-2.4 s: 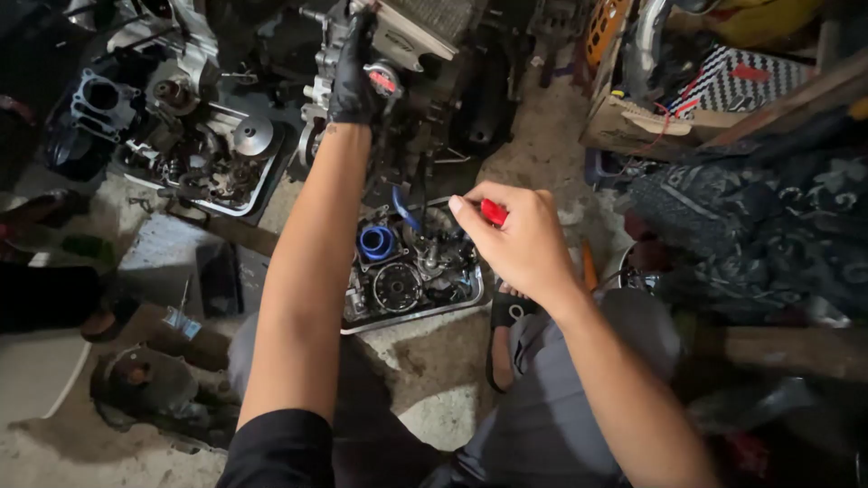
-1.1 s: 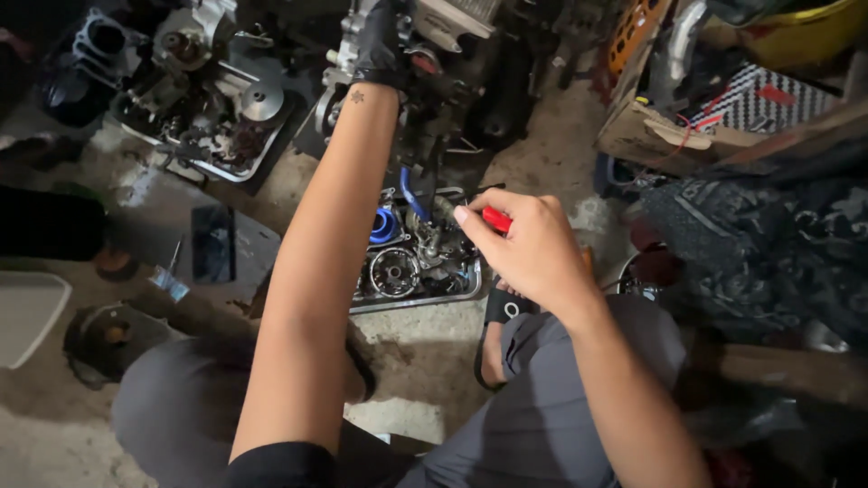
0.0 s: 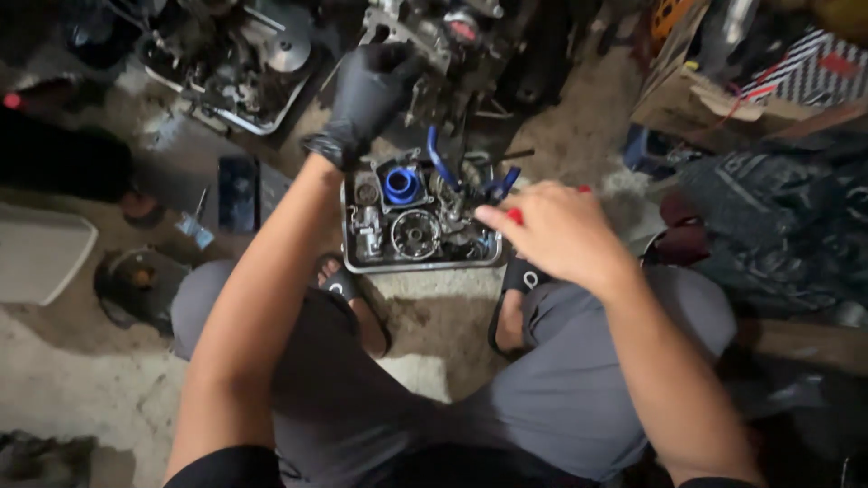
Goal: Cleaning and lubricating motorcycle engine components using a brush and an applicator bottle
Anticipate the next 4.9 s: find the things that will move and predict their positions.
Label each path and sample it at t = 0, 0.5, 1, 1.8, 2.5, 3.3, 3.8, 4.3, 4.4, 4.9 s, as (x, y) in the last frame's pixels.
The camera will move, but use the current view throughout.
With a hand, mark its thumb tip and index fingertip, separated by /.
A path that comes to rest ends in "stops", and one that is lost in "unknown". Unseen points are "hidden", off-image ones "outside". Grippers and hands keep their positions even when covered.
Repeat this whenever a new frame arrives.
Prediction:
paintbrush with cream and red handle: (510, 214) (511, 228) (511, 262) (533, 244) (527, 238) (548, 197) (547, 61) (557, 99) (548, 109) (552, 141)
metal camshaft with round bearing: hidden hidden hidden hidden hidden (429, 161) (404, 72) (413, 84) (418, 87) (411, 99)
left hand: (422, 55)/(406, 82) (361, 229)/(349, 232) (362, 225)/(360, 234) (409, 243)/(406, 232) (384, 229)/(388, 232) (431, 163)/(440, 173) (390, 69)/(393, 49) (392, 91)/(407, 75) (400, 91)/(418, 76) (397, 104)/(415, 62)
right hand: (477, 212)/(519, 244) (481, 227)/(497, 232) (481, 268)/(486, 253) (504, 246)/(504, 229) (492, 238)/(504, 235) (504, 213)/(525, 201) (541, 51)/(549, 47) (566, 93)/(559, 83) (552, 102)/(546, 90) (550, 127)/(541, 120)

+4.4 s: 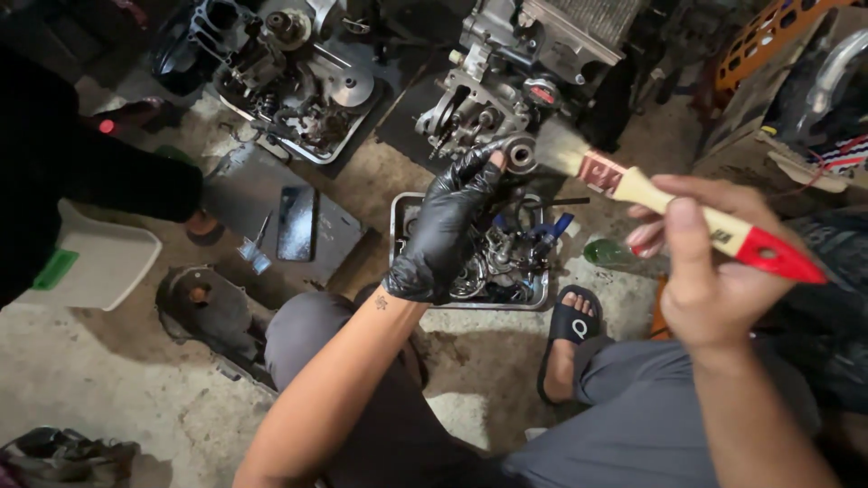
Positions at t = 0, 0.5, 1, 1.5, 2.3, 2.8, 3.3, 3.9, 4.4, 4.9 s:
paintbrush with cream and red handle: (671, 205) (675, 237) (684, 223) (643, 243) (650, 253) (676, 276) (646, 296) (650, 282) (612, 292) (631, 254)
metal camshaft with round bearing: (518, 156) (520, 175) (501, 170) (512, 184) (517, 189) (522, 189) (518, 188) stops
left hand: (503, 161)/(517, 144) (511, 182)/(525, 137) (469, 158)/(512, 140) (485, 172)/(516, 169) (490, 176)/(515, 181) (495, 175)/(524, 173) (488, 172)/(523, 165) (493, 174)/(529, 175) (490, 179)/(487, 203) (493, 174)/(523, 175)
right hand: (680, 202)/(668, 184) (677, 226)/(660, 213) (710, 237)/(695, 205) (650, 246)/(637, 228) (673, 268)/(653, 244) (692, 277)/(674, 260) (658, 294)/(641, 280) (676, 289)/(657, 270) (615, 287)/(595, 269) (643, 252)/(616, 239)

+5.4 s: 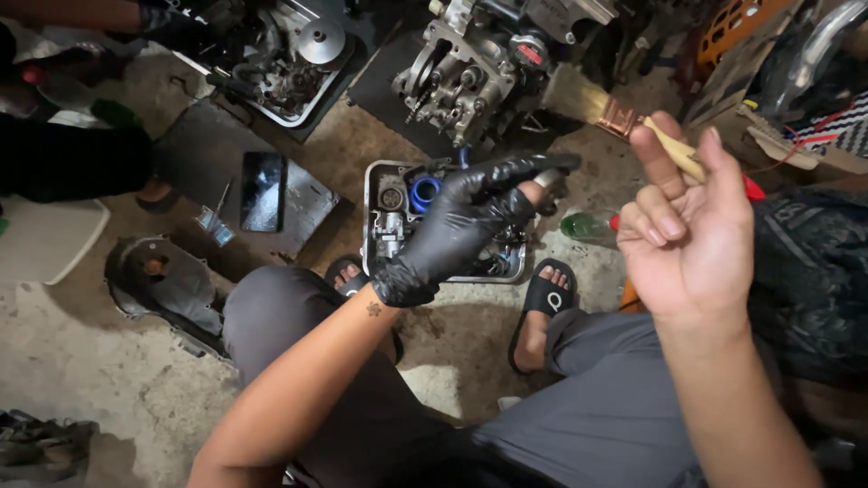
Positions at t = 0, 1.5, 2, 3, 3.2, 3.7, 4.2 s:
paintbrush with cream and red handle: (655, 140) (635, 147) (636, 149) (723, 199) (713, 208) (713, 214) (715, 249)
metal camshaft with round bearing: (545, 184) (562, 218) (568, 219) (538, 176) (539, 178) (528, 162) (524, 156)
left hand: (544, 187)/(568, 159) (569, 237)/(586, 176) (575, 244)/(587, 176) (535, 205)/(535, 159) (543, 202)/(543, 152) (528, 186)/(537, 140) (514, 170)/(521, 148)
right hand: (709, 139)/(659, 122) (684, 143)/(633, 131) (688, 142)/(634, 132) (824, 194)/(743, 195) (788, 189)/(715, 200) (797, 202)/(746, 216) (798, 232)/(736, 245)

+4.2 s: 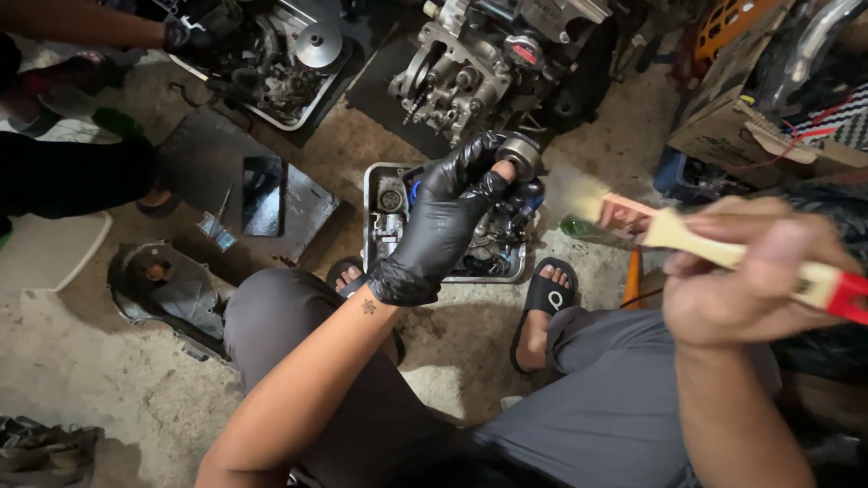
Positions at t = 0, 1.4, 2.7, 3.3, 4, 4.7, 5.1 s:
paintbrush with cream and red handle: (705, 245) (677, 238) (713, 225) (691, 224) (688, 229) (697, 213) (697, 219)
metal camshaft with round bearing: (517, 157) (517, 165) (528, 191) (530, 192) (530, 190) (539, 197) (531, 193)
left hand: (507, 171)/(513, 149) (511, 162)/(536, 153) (524, 224)/(492, 174) (480, 189)/(478, 180) (513, 224)/(485, 174) (519, 223)/(498, 186) (529, 200)/(533, 169)
right hand: (786, 227)/(727, 241) (706, 266)/(682, 220) (836, 202)/(742, 224) (742, 185)/(688, 210) (763, 206)/(688, 220) (737, 175)/(677, 203) (774, 189)/(691, 213)

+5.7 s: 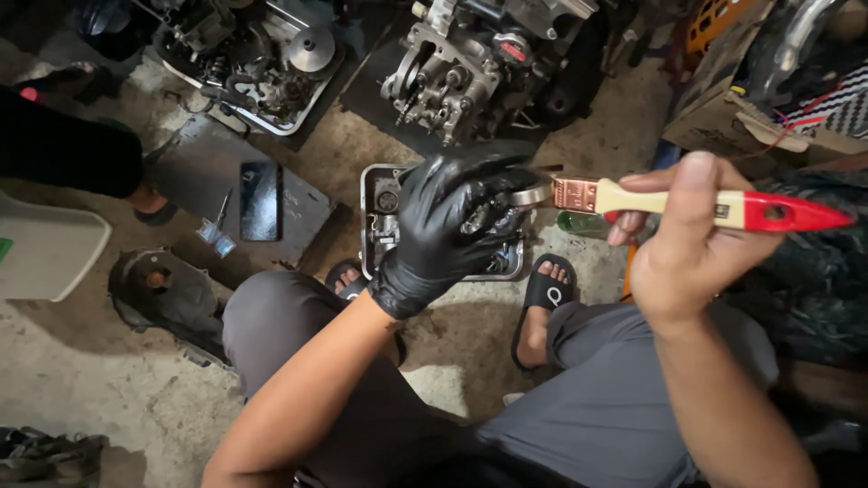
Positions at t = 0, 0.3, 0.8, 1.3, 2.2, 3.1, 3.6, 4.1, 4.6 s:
paintbrush with cream and red handle: (678, 203) (677, 221) (686, 208) (662, 235) (717, 190) (717, 208) (706, 223) (691, 237) (694, 212)
metal camshaft with round bearing: (526, 195) (519, 186) (513, 180) (516, 170) (535, 196) (540, 200) (542, 201) (527, 184) (521, 180)
left hand: (515, 206)/(506, 177) (501, 203)/(485, 174) (506, 192)/(501, 158) (510, 194)/(487, 164) (523, 218)/(520, 195) (541, 234)/(542, 208) (527, 215)/(538, 193) (523, 189)/(509, 171) (525, 193)/(517, 155)
right hand: (700, 161)/(642, 192) (744, 195)/(667, 208) (750, 179)/(692, 193) (707, 210)/(652, 198) (814, 150)/(732, 185) (795, 192)/(751, 199) (771, 190)/(699, 209) (756, 186)/(682, 231) (727, 167)/(674, 195)

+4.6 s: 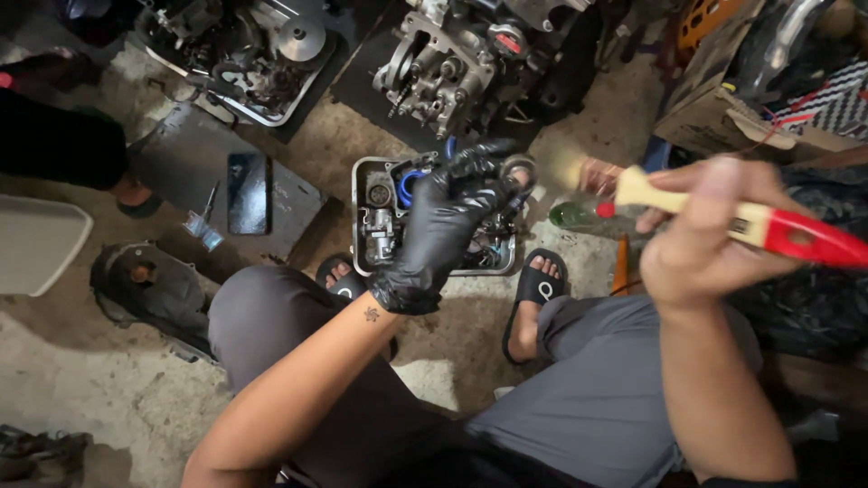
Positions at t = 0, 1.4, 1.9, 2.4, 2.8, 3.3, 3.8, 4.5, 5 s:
paintbrush with cream and red handle: (692, 207) (638, 228) (620, 237) (615, 240) (601, 226) (587, 225) (608, 238) (623, 212) (639, 237)
metal camshaft with round bearing: (518, 174) (517, 181) (509, 174) (510, 170) (510, 168) (507, 165) (511, 171) (498, 154) (497, 155)
left hand: (522, 187)/(514, 148) (520, 188)/(516, 178) (501, 172)/(505, 163) (495, 165)/(500, 149) (495, 166)/(499, 158) (496, 161)/(498, 154) (501, 169)/(504, 161) (478, 165)/(485, 137) (470, 152)/(472, 139)
right hand: (725, 162)/(672, 190) (655, 190)/(618, 207) (622, 194)/(589, 217) (615, 199)/(585, 218) (607, 190)/(580, 202) (575, 200)/(578, 228) (597, 193)/(574, 217) (631, 186)/(603, 188) (666, 218)/(623, 220)

